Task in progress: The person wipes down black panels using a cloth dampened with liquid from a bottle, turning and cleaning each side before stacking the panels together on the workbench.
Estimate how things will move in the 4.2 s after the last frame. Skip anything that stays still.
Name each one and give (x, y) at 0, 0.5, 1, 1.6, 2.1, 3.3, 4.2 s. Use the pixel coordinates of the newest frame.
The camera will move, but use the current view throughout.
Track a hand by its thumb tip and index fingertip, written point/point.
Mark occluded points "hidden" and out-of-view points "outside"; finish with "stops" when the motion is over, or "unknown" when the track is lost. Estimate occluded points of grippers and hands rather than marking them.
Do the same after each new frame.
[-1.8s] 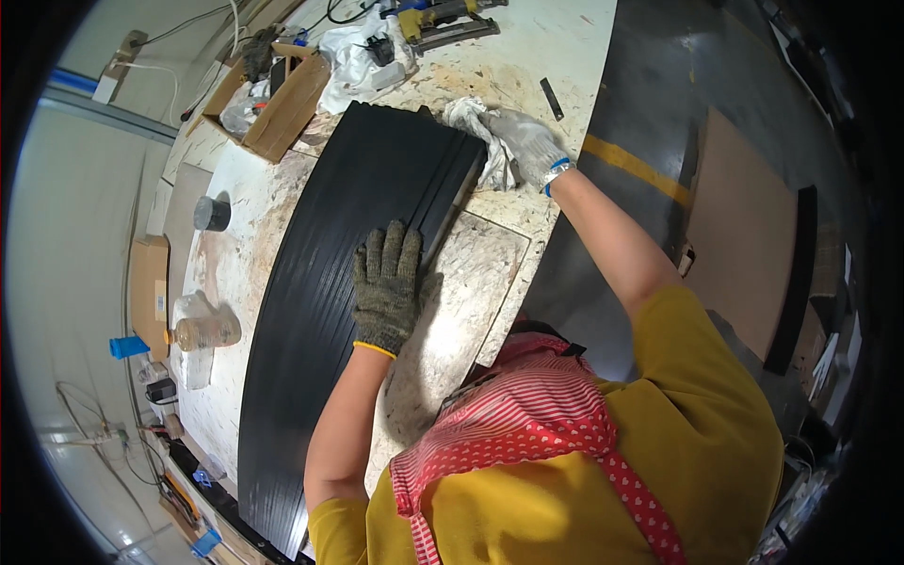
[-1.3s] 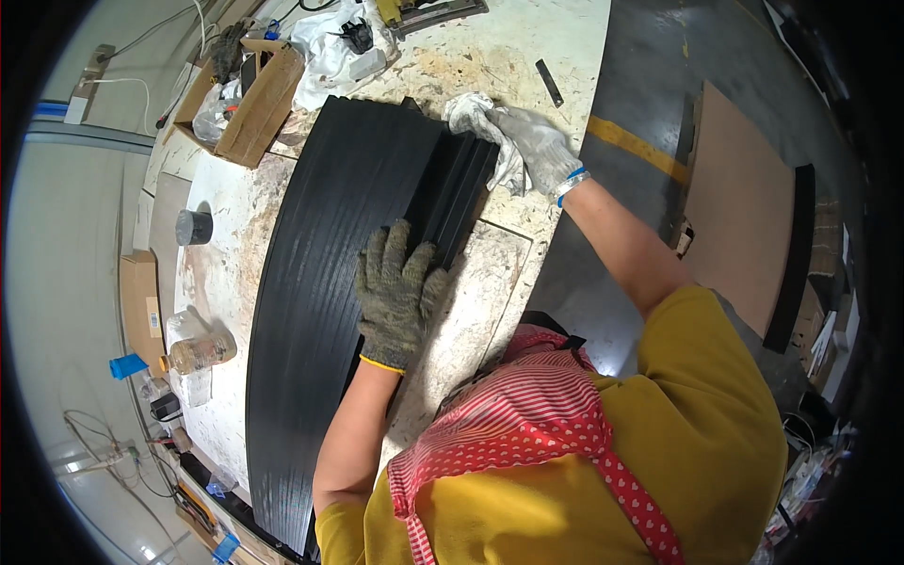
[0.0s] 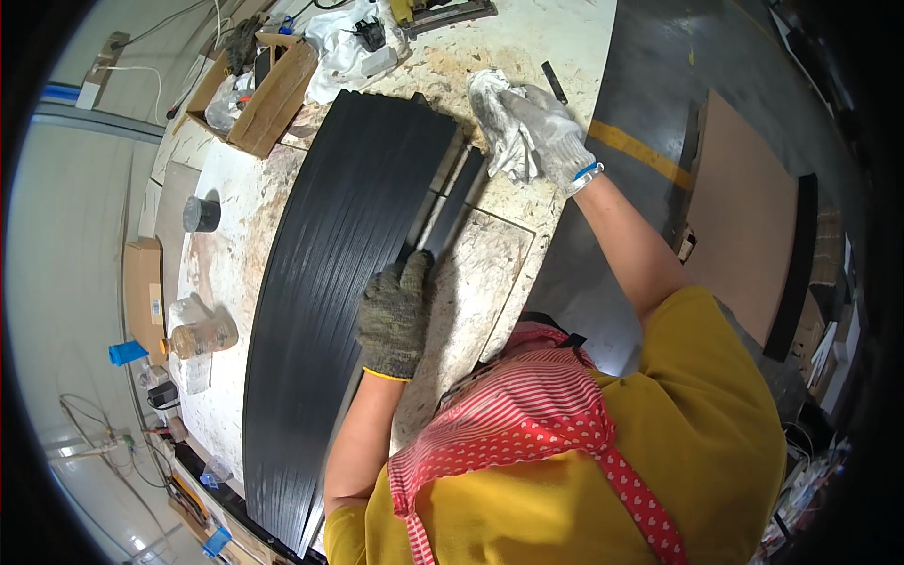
white cleaning cloth: (501, 127) (442, 119) (443, 120) (460, 109) (494, 119) (458, 121) (460, 93)
long narrow black strip: (398, 318) (433, 322) stops
left hand: (424, 284)/(422, 256) (425, 213)/(407, 177) (427, 202)/(411, 165) (423, 204)/(409, 164) (425, 205)/(404, 165) (420, 222)/(391, 177) (421, 215)/(391, 173)
right hand: (507, 97)/(512, 90) (442, 132)/(454, 113) (448, 120)/(449, 107) (458, 122)/(462, 106) (474, 107)/(489, 86) (455, 118)/(462, 99) (547, 76)/(578, 51)

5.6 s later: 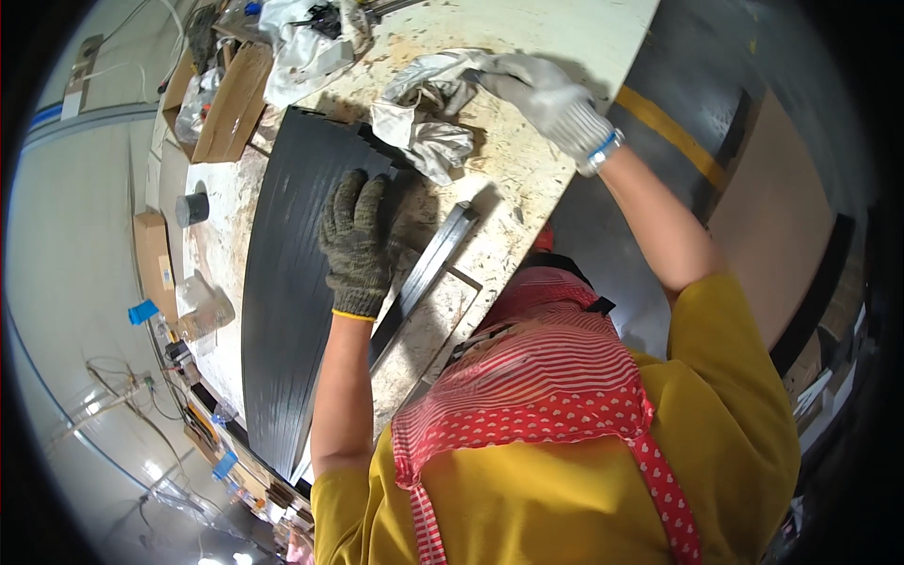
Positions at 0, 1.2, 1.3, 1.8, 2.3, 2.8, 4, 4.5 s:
white cleaning cloth: (424, 116) (424, 116) (424, 116) (424, 116) (424, 116) (424, 116) (340, 203) (314, 311)
flat dark metal blade: (475, 76) (410, 174) (411, 173) (411, 174) (410, 171) (403, 165) hidden (498, 65)
right hand: (483, 67)/(491, 80) (428, 186)/(434, 173) (429, 185)/(435, 172) (431, 184)/(439, 173) (426, 181)/(439, 177) (447, 159)/(444, 154) (340, 178)/(317, 137) (307, 356)/(299, 330)

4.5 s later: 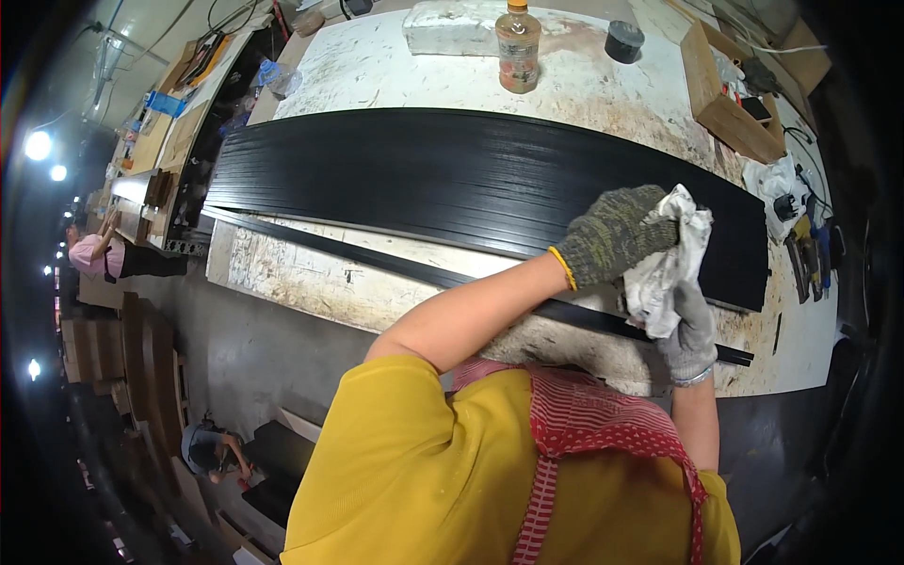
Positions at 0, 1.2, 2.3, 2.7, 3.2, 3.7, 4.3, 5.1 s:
white cleaning cloth: (667, 261) (673, 211) (747, 277) (767, 358) (755, 322) (742, 295) (772, 326) (765, 294)
plastic bottle with orange cap: (518, 49) (632, 157) (617, 52) (569, 53) (592, 63) stops
left hand: (668, 243)/(669, 207) (616, 166)/(653, 144) (634, 63)/(613, 20) (579, 57)/(557, 28) (673, 301)/(697, 270) (672, 294)/(695, 267) (675, 294)/(701, 268) (660, 307)/(694, 260)
right hand: (683, 291)/(664, 255) (679, 218)/(675, 189) (753, 297)/(745, 269) (795, 367)/(783, 354) (760, 327)/(766, 324) (752, 308)/(756, 299) (779, 326)/(786, 326) (772, 290)/(766, 278)

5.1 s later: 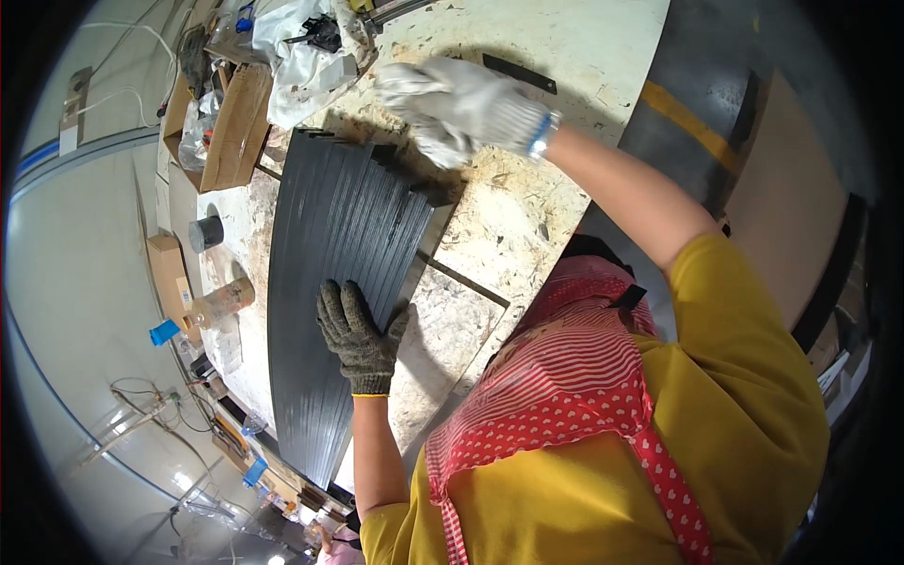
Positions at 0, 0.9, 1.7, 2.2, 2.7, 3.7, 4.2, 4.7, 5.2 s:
white cleaning cloth: (424, 110) (398, 174) (406, 166) (356, 137) (396, 144) (303, 335) (284, 239) (288, 259) (289, 316)
left hand: (404, 309)/(347, 284) (412, 309)/(354, 276) (412, 321)/(353, 290) (418, 316)/(361, 284) (420, 294)/(368, 270) (365, 420)/(316, 415) stops
right hand: (409, 105)/(405, 96) (402, 152)/(397, 173) (412, 144)/(408, 178) (367, 140)/(367, 148) (373, 135)/(371, 139) (301, 331)/(294, 336) (277, 245)/(280, 247) (298, 266)/(291, 263) (303, 312)/(292, 311)

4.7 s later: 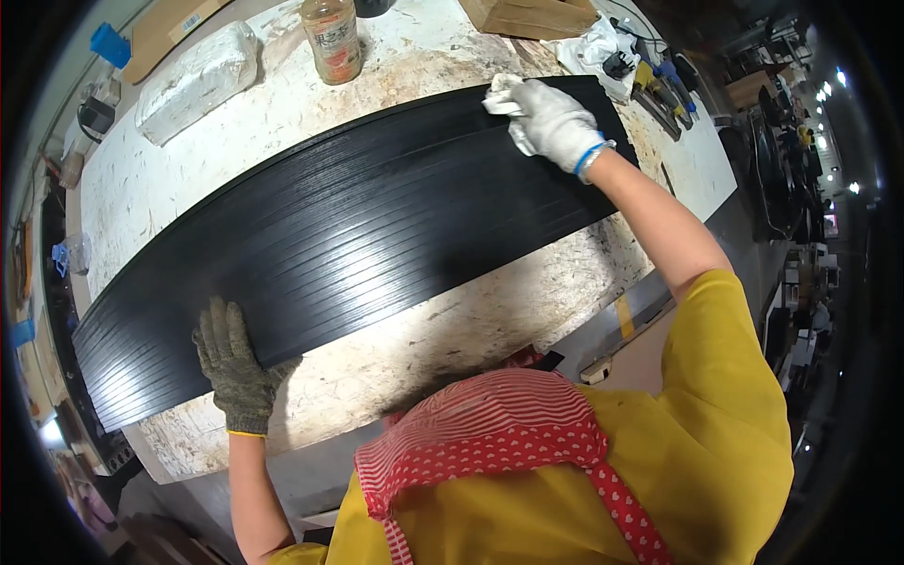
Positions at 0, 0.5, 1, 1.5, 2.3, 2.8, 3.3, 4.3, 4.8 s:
white cleaning cloth: (508, 107) (413, 138) (582, 110) (132, 381) (147, 373) (104, 341) (98, 341) (114, 224) (79, 227)
left hand: (287, 359)/(229, 304) (288, 360)/(227, 306) (264, 366)/(214, 314) (185, 399)/(138, 360) (183, 392)/(140, 358) (143, 402)/(132, 383) (135, 432)/(123, 408) (90, 286)/(97, 276) (74, 308)/(95, 296)
right hand: (510, 121)/(493, 110) (448, 152)/(425, 138) (568, 111)/(573, 93) (153, 375)/(135, 365) (165, 370)/(147, 363) (114, 344)/(99, 337) (88, 333)/(84, 326) (117, 243)/(121, 215) (73, 231)/(81, 210)

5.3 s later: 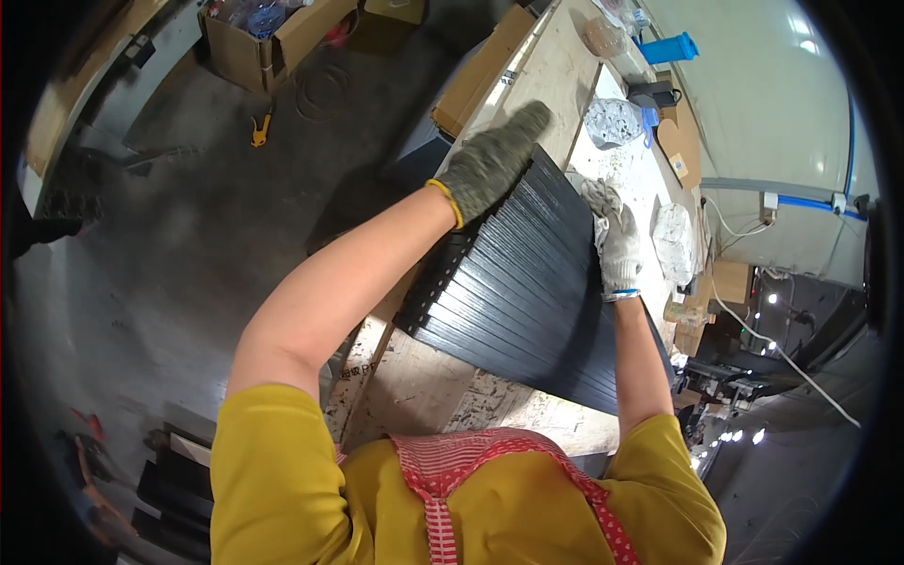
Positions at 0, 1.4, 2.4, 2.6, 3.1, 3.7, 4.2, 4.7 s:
white cleaning cloth: (596, 201) (604, 196) (595, 200) (610, 334) (615, 369) (629, 372) (636, 392) (653, 409)
left hand: (511, 154)/(535, 126) (306, 275)/(331, 221) (545, 196)/(574, 155) (529, 178)/(534, 164) (613, 285)/(616, 256) (612, 282)/(616, 255) (600, 273)/(605, 241) (610, 398)/(634, 381)
right hand: (598, 217)/(606, 203) (607, 217)/(609, 198) (593, 215)/(598, 192) (613, 344)/(617, 332) (614, 372)/(623, 361) (622, 382)/(631, 371) (631, 399)/(639, 390) (656, 407)/(653, 406)

